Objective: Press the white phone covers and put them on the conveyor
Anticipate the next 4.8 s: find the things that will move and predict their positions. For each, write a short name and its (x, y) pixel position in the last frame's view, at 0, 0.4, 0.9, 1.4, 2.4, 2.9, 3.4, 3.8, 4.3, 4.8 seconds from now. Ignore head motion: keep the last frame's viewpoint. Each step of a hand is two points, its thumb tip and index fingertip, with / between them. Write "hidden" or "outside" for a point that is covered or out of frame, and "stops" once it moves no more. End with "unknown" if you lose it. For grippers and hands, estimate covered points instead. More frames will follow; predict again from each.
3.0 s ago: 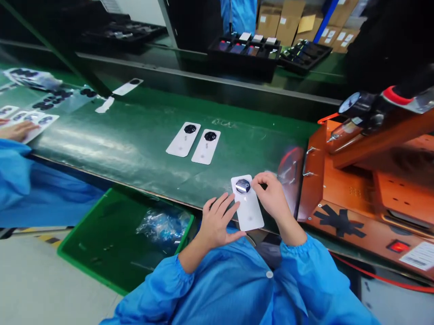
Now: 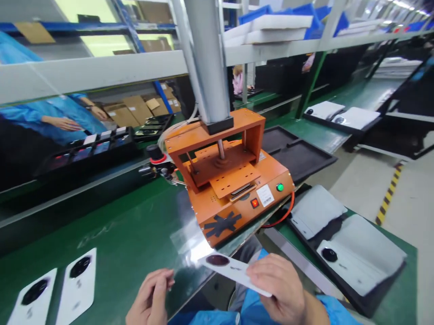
white phone cover: (236, 273) (269, 241) (263, 202) (249, 181) (229, 179) (231, 180) (238, 187) stops
white phone cover: (241, 190) (241, 190) (240, 174) (229, 180) (229, 275) (247, 248) (243, 239) (247, 265) (338, 261) (305, 259)
right hand: (261, 292)/(249, 280) (295, 270)/(283, 261) (274, 224)/(265, 219) (257, 191)/(246, 188) (239, 183)/(230, 182) (241, 192)/(231, 182) (284, 202)/(280, 188) (265, 269)/(259, 256) (352, 262)/(354, 262) (284, 258)/(281, 251)

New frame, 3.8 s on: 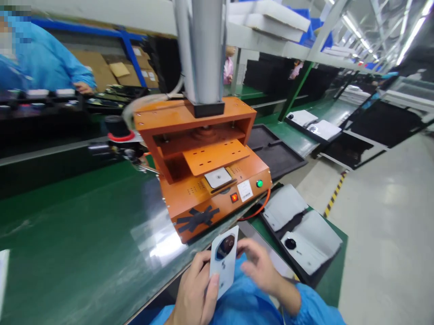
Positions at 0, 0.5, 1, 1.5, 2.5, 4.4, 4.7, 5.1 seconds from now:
white phone cover: (223, 261) (298, 248) (290, 244) stops
white phone cover: outside outside outside outside outside outside (6, 249) (67, 321)
left hand: (213, 274)/(224, 261) (157, 282)/(165, 274) (159, 276)/(155, 253) (89, 292)/(102, 276) (122, 238)/(125, 230) outside outside/(27, 236) (141, 320)/(115, 293)
right hand: (238, 261)/(233, 249) (307, 247)/(308, 247) (254, 248)/(252, 241) (159, 278)/(146, 282) (116, 236)/(115, 237) unknown

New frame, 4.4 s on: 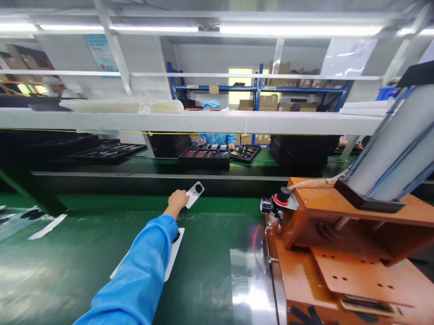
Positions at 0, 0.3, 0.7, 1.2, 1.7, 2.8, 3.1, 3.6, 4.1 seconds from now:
white phone cover: (194, 194) (206, 245) outside outside outside outside outside outside outside
left hand: (193, 196)/(189, 195) (191, 244)/(199, 234) outside outside outside outside outside outside (240, 321)/(244, 315)

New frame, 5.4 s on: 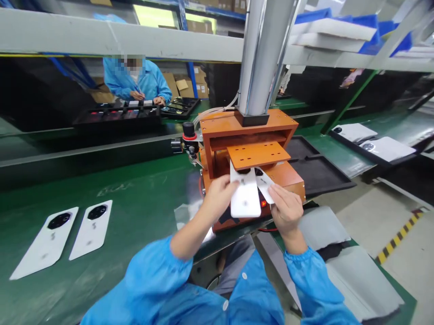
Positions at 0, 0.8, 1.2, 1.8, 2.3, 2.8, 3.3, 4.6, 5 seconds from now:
white phone cover: (244, 190) (235, 254) (245, 241) (246, 250) (341, 277) (325, 284) (296, 268) hidden hidden
white phone cover: (267, 185) (246, 176) (252, 184) (252, 184) (252, 184) (252, 184) (252, 184) hidden hidden
left hand: (241, 183)/(241, 186) (232, 250)/(231, 261) (234, 248)/(233, 254) (229, 254)/(233, 256) (207, 263)/(214, 253) (185, 251)/(188, 240) (173, 268)/(175, 250) (172, 211)/(171, 201) (167, 206)/(155, 191)
right hand: (278, 198)/(268, 190) (244, 189)/(246, 174) (295, 214)/(296, 200) (276, 249)/(276, 234) (340, 278)/(340, 278) (320, 279)/(328, 271) (200, 265)/(189, 264) (173, 204)/(173, 205) (173, 230)/(170, 229)

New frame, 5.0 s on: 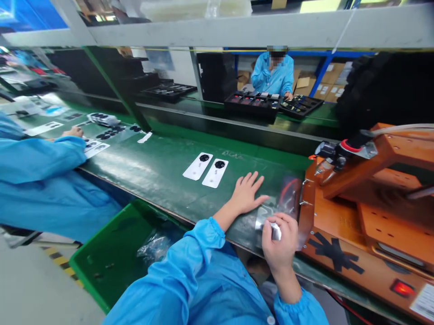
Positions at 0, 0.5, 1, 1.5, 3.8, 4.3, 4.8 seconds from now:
white phone cover: (215, 172) (237, 216) (244, 222) (245, 222) hidden (255, 232) (252, 235)
left hand: (261, 196)/(258, 177) (245, 253)/(244, 226) (243, 252)/(240, 228) (244, 253)/(240, 228) (239, 226)/(236, 219) (231, 222)/(232, 222) (232, 214)/(231, 215)
right hand: (270, 224)/(270, 222) (260, 208)/(259, 212) (251, 201)/(249, 205) (246, 202)/(244, 206) unknown

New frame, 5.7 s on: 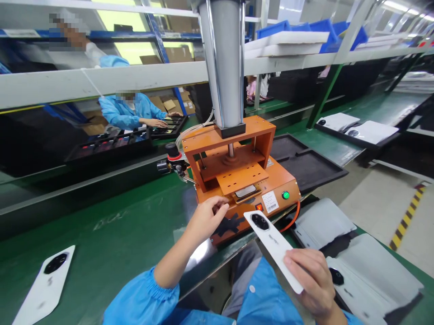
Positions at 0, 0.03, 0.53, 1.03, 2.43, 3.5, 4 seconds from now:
white phone cover: (245, 191) (245, 191) (245, 191) hidden (231, 273) (250, 261) (355, 280)
white phone cover: (273, 249) (275, 247) (284, 229) (288, 223) (238, 180) (244, 191) (244, 191)
left hand: (228, 205)/(229, 207) (229, 202)/(229, 205) (230, 189)/(226, 186) unknown
right hand: (292, 270)/(285, 262) (293, 268)/(285, 259) (294, 250)/(291, 243) (296, 243)/(295, 237) (245, 190)/(238, 181) (289, 236)/(284, 223) (354, 276)/(354, 275)

